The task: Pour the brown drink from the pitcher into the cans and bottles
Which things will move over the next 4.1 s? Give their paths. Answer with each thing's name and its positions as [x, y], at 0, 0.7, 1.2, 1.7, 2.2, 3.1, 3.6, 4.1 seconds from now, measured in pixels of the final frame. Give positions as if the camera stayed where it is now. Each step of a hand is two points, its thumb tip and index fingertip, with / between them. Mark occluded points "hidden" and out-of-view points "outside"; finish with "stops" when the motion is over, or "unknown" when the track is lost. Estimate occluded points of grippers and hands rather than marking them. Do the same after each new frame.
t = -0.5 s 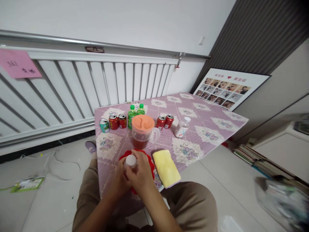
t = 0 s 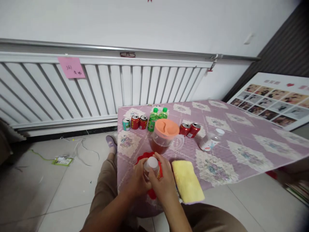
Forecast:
white bottle cap: [153, 162] [176, 164] [206, 170] [200, 174] hidden hidden [197, 175] hidden
right hand: [151, 166]/[154, 153] [172, 163]/[175, 155] [202, 170]/[203, 166] [198, 175]/[199, 170] [190, 150]/[191, 145] [174, 129]/[176, 137] unknown

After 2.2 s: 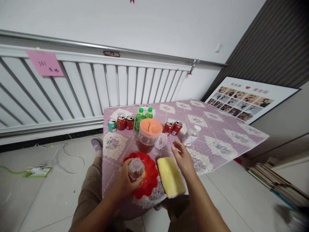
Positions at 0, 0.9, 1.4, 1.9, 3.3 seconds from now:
clear plastic bottle with yellow-patterned label: [136, 171] [137, 169] [137, 167] [136, 164] [136, 161]
clear pitcher with orange lid: [149, 135] [146, 133] hidden hidden [164, 159]
left hand: [139, 178]/[134, 160] [140, 177]/[135, 159] [140, 177]/[135, 158] [139, 174]/[135, 155] [138, 171]/[134, 153]
right hand: [172, 146]/[173, 142] [157, 127]/[159, 135] unknown

